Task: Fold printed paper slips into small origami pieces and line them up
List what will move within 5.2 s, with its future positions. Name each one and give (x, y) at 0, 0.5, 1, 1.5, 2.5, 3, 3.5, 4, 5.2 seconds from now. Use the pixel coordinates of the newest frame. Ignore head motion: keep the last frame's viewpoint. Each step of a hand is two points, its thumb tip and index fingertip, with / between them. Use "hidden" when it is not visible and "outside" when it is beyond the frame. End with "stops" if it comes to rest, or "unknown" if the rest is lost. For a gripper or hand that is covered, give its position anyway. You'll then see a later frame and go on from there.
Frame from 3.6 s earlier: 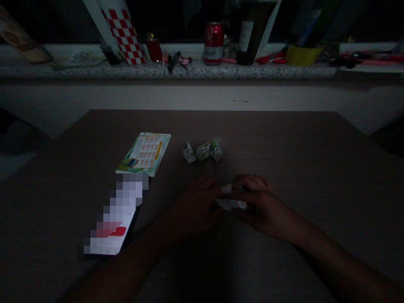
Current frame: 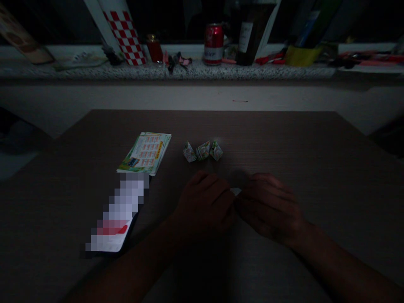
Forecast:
left hand: (233, 201)/(229, 204) (225, 193)/(222, 196) (216, 186)/(215, 180) (227, 196)/(225, 201) (223, 198)/(218, 205) (228, 201)/(228, 201) (220, 194)/(219, 198) (226, 197)/(223, 172) (217, 193)/(225, 182)
right hand: (241, 205)/(239, 210) (240, 203)/(243, 207) (253, 199)/(255, 204) (244, 200)/(244, 200) (259, 188)/(262, 194) (244, 200)/(244, 200) (244, 203)/(241, 205) (249, 198)/(245, 200) (244, 191)/(238, 186)

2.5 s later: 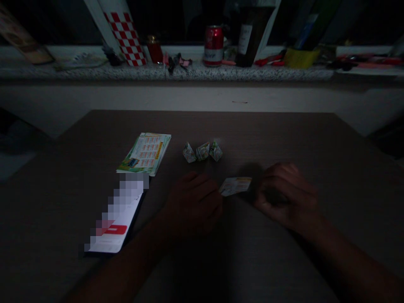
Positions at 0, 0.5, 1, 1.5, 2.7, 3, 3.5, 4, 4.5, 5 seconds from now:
printed paper slip: (234, 186) (235, 186) (233, 189) (232, 191) (229, 195) (228, 201) (230, 196) (234, 200) (230, 202) (226, 205)
left hand: (223, 199)/(218, 205) (228, 202)/(228, 201) (219, 194)/(218, 199) (225, 197)/(222, 173) (217, 193)/(225, 182) (217, 195)/(226, 185) (228, 200)/(227, 173) (229, 210)/(237, 195) (222, 212)/(227, 210) (217, 212)/(228, 210)
right hand: (258, 189)/(261, 195) (244, 200)/(244, 200) (243, 203)/(241, 205) (248, 199)/(245, 200) (244, 192)/(237, 186) (240, 195)/(237, 188) (241, 192)/(236, 186) (240, 190)/(238, 190) (239, 201)/(235, 202) (234, 205)/(227, 203)

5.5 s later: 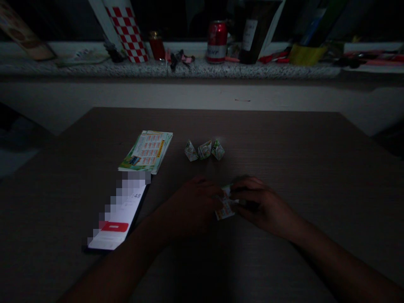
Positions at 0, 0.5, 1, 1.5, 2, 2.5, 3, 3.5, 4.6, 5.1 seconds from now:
left hand: (215, 213)/(224, 214) (220, 207)/(222, 207) (220, 197)/(217, 200) stops
right hand: (235, 208)/(228, 204) (237, 211)/(228, 204) (237, 209)/(225, 202) (233, 207)/(228, 201) (233, 208)/(227, 200) (234, 208)/(227, 200) (235, 209)/(225, 196) (230, 206)/(224, 200) stops

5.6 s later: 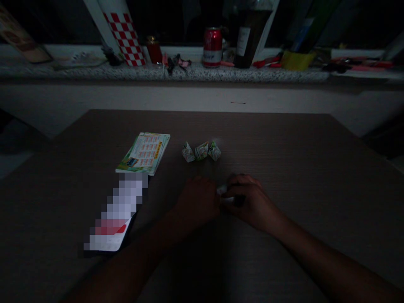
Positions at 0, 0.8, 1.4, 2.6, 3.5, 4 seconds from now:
left hand: (217, 194)/(214, 196) (224, 206)/(214, 198) (217, 202)/(213, 199) (226, 203)/(226, 205) (227, 209)/(227, 210) (227, 206)/(228, 209)
right hand: (224, 205)/(221, 200) (230, 209)/(220, 199) (229, 209)/(219, 199) (234, 206)/(227, 205) (241, 211)/(231, 212) (240, 212)/(233, 212)

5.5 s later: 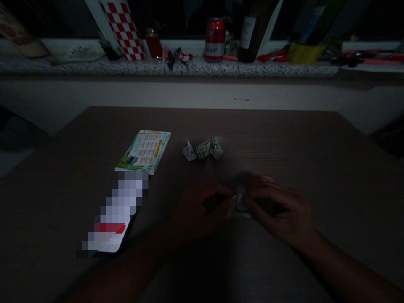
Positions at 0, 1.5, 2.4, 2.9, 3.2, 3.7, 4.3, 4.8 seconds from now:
printed paper slip: (237, 205) (228, 189) (245, 185) (245, 183) (238, 181) (241, 186) (240, 191) (238, 194)
left hand: (232, 201)/(234, 203) (227, 206)/(234, 203) (233, 204)/(231, 204) (232, 203)/(228, 202) (225, 198)/(221, 197) (220, 188)/(218, 174) (225, 189)/(225, 186) (233, 201)/(236, 202)
right hand: (248, 202)/(246, 204) (251, 198)/(250, 203) (242, 201)/(240, 199) (248, 192)/(250, 191) (264, 179)/(267, 185) (240, 197)/(241, 187) (241, 195)/(245, 191) (244, 202)/(245, 201)

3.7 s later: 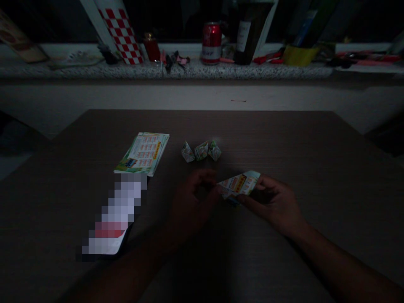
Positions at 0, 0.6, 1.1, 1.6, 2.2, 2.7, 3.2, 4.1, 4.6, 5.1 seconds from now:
printed paper slip: (239, 186) (237, 192) (235, 194) (238, 204) (237, 196) (233, 190) (233, 195) (229, 211) stops
left hand: (218, 189)/(216, 175) (222, 190)/(223, 187) (230, 201)/(233, 202) (238, 216)/(238, 220) (225, 212)/(228, 215) (227, 212)/(231, 214) (230, 213)/(234, 217) (223, 201)/(225, 199) (219, 204)/(220, 205) (222, 220)/(224, 210)
right hand: (238, 197)/(239, 188) (238, 195)/(243, 191) (242, 202)/(242, 201) (244, 208)/(246, 213) (257, 190)/(260, 193) (250, 200)/(253, 206) (245, 205)/(244, 204) (232, 202)/(229, 202) (231, 206)/(227, 207) (236, 222)/(225, 216)

